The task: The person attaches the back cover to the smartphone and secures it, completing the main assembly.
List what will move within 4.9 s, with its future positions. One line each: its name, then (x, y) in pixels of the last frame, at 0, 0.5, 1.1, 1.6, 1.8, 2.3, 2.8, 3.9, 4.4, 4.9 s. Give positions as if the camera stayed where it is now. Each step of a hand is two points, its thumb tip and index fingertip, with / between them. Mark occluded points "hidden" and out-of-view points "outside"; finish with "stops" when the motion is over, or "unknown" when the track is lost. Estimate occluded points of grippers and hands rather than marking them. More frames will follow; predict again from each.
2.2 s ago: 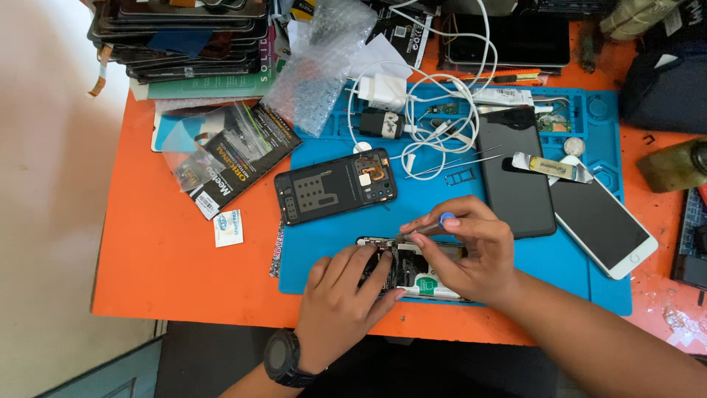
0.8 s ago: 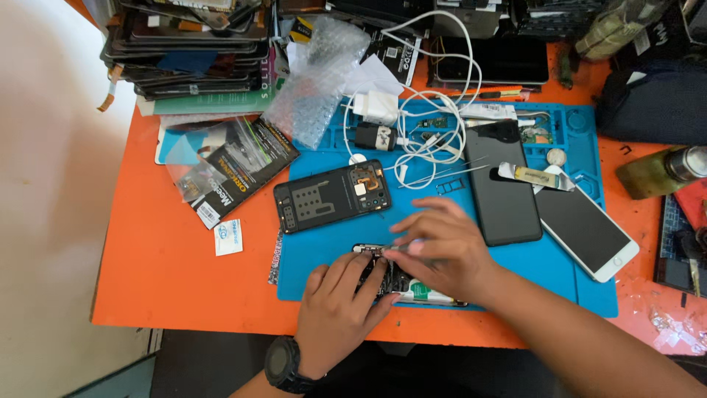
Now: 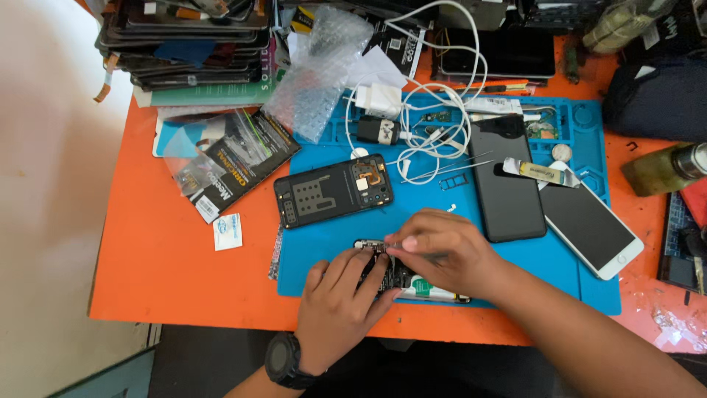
silver precision screwdriver with blue cap: (398, 245) (459, 190) (474, 188) (505, 222) (505, 222) (496, 222) (495, 220) (504, 225) (393, 226) (383, 226)
left hand: (399, 291)/(382, 259) (402, 243)/(390, 211) (428, 209)/(428, 203) (414, 196)/(425, 207) (415, 195)/(426, 203) (416, 197)/(427, 204) (417, 197)/(428, 204) (396, 207)/(412, 171) (389, 300)/(364, 256) (389, 295)/(358, 251)
right hand: (392, 255)/(404, 240) (447, 204)/(500, 167) (449, 201)/(514, 173) (477, 223)/(569, 241) (477, 224)/(572, 240) (466, 228)/(557, 236) (469, 219)/(556, 236) (481, 225)/(572, 240) (387, 239)/(409, 211) (377, 243)/(395, 216)

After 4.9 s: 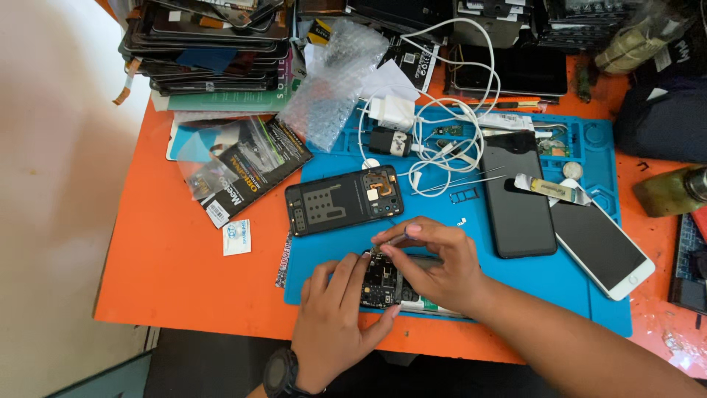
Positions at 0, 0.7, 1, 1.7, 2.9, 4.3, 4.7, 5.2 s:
silver precision screwdriver with blue cap: (394, 239) (384, 250) (385, 248) (378, 252) (477, 182) (513, 204) (506, 215) (504, 220)
left hand: (396, 308)/(365, 262) (397, 310)/(367, 262) (396, 313)/(373, 266) (397, 309)/(374, 265) (432, 220)/(426, 198) (427, 211)/(430, 206) (433, 224)/(439, 221) (439, 225)/(445, 224)
right hand: (387, 255)/(408, 229) (382, 261)/(387, 244) (379, 255)/(394, 237) (379, 262)/(382, 246) (463, 196)/(527, 158) (486, 216)/(576, 182) (479, 224)/(568, 198) (477, 229)/(567, 203)

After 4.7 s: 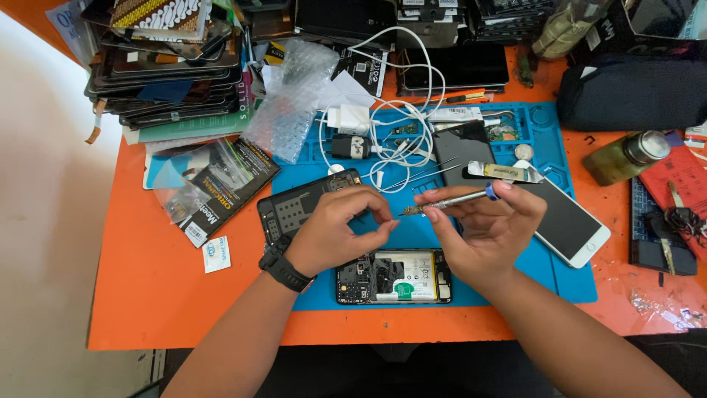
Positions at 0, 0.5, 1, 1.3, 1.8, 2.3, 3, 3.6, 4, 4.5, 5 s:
silver precision screwdriver with blue cap: (451, 201) (449, 206) (456, 206) (454, 206) (454, 209) (381, 249) (349, 242) (344, 255) (340, 258) (337, 266) (335, 265)
left hand: (391, 219)/(395, 216) (396, 219)/(399, 217) (397, 219)/(398, 217) (398, 218)/(398, 214) (405, 227)/(402, 213) (368, 314)/(344, 278) (366, 308)/(344, 277) stops
right hand: (431, 213)/(498, 179) (429, 218)/(497, 183) (434, 217)/(507, 185) (434, 217)/(509, 185) (432, 217)/(505, 190) (373, 265)/(401, 233) (346, 260)/(351, 227) (346, 264)/(342, 246) (340, 266)/(338, 249) (339, 271)/(332, 260) (343, 272)/(333, 259)

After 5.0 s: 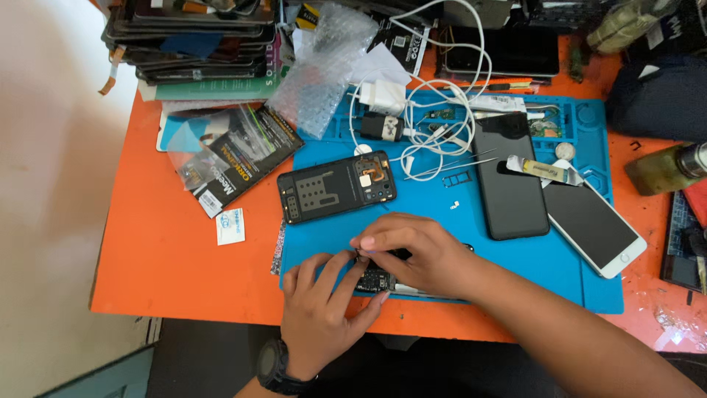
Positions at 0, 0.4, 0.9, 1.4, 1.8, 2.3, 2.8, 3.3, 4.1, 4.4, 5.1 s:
silver precision screwdriver with blue cap: (362, 250) (364, 239) (428, 193) (431, 195) (443, 192) (446, 208) (439, 210) (410, 244) (397, 256) (399, 258) (389, 261)
left hand: (384, 293)/(364, 261) (382, 290)/(364, 262) (390, 226)/(387, 202) (391, 224)/(393, 215) (384, 219)/(388, 214) (388, 226)/(393, 225) (398, 233)/(394, 214) (389, 298)/(379, 270) stops
right hand: (367, 258)/(363, 243) (368, 251)/(362, 225) (411, 212)/(468, 157) (411, 215)/(471, 161) (424, 208)/(492, 159) (426, 224)/(496, 186) (418, 226)/(483, 185) (401, 266)/(424, 229) (401, 269)/(399, 249) (391, 271)/(406, 251) (392, 275)/(392, 255)

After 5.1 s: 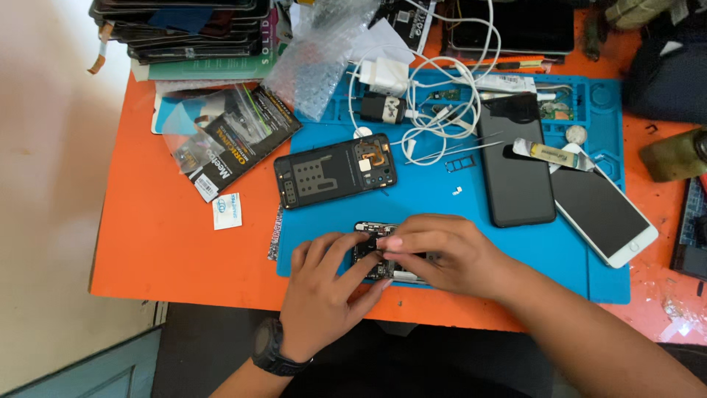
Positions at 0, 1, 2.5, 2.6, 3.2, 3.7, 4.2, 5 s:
silver precision screwdriver with blue cap: (387, 248) (453, 196) (471, 211) (471, 212) (437, 222) (387, 245) (373, 238) (356, 251)
left hand: (388, 280)/(380, 254) (415, 217)/(419, 206) (411, 221)/(411, 216) (410, 219)/(410, 214) (384, 291)/(360, 253) (386, 301)/(370, 260) (381, 299)/(366, 262) (381, 295)/(367, 262)
right hand: (390, 262)/(389, 242) (433, 211)/(496, 166) (442, 220)/(526, 204) (439, 219)/(527, 206) (416, 241)/(476, 210) (374, 264)/(399, 232) (363, 258)/(380, 223) (361, 264)/(357, 247)

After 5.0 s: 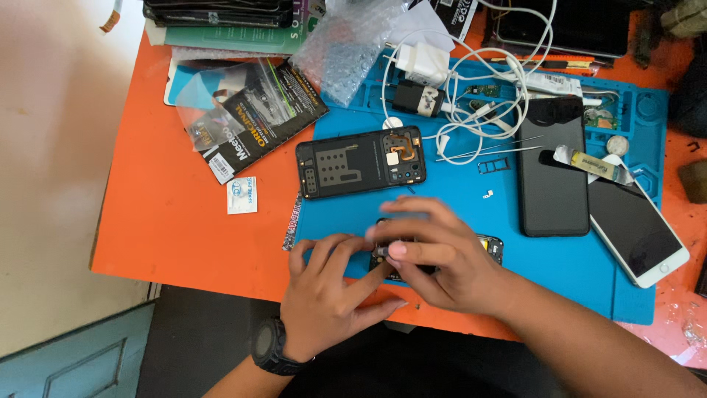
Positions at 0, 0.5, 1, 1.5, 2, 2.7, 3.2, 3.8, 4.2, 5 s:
silver precision screwdriver with blue cap: (389, 253) (388, 254) (386, 258) (474, 191) (514, 180) (532, 173) (545, 180) (548, 182) (539, 186) (506, 232)
left hand: (403, 297)/(390, 261) (406, 298)/(388, 265) (407, 295)/(389, 263) (404, 268)/(392, 236) (466, 206)/(457, 188) (456, 198)/(455, 195) (456, 196)/(454, 192) (451, 196)/(452, 192) (453, 194)/(454, 191) (431, 269)/(412, 213)
right hand: (389, 266)/(394, 249) (380, 263)/(396, 250) (381, 266)/(387, 255) (449, 210)/(518, 167) (478, 195)/(572, 162) (496, 187)/(602, 157) (512, 186)/(627, 170) (512, 190)/(626, 173) (500, 191)/(614, 180) (476, 245)/(563, 226)

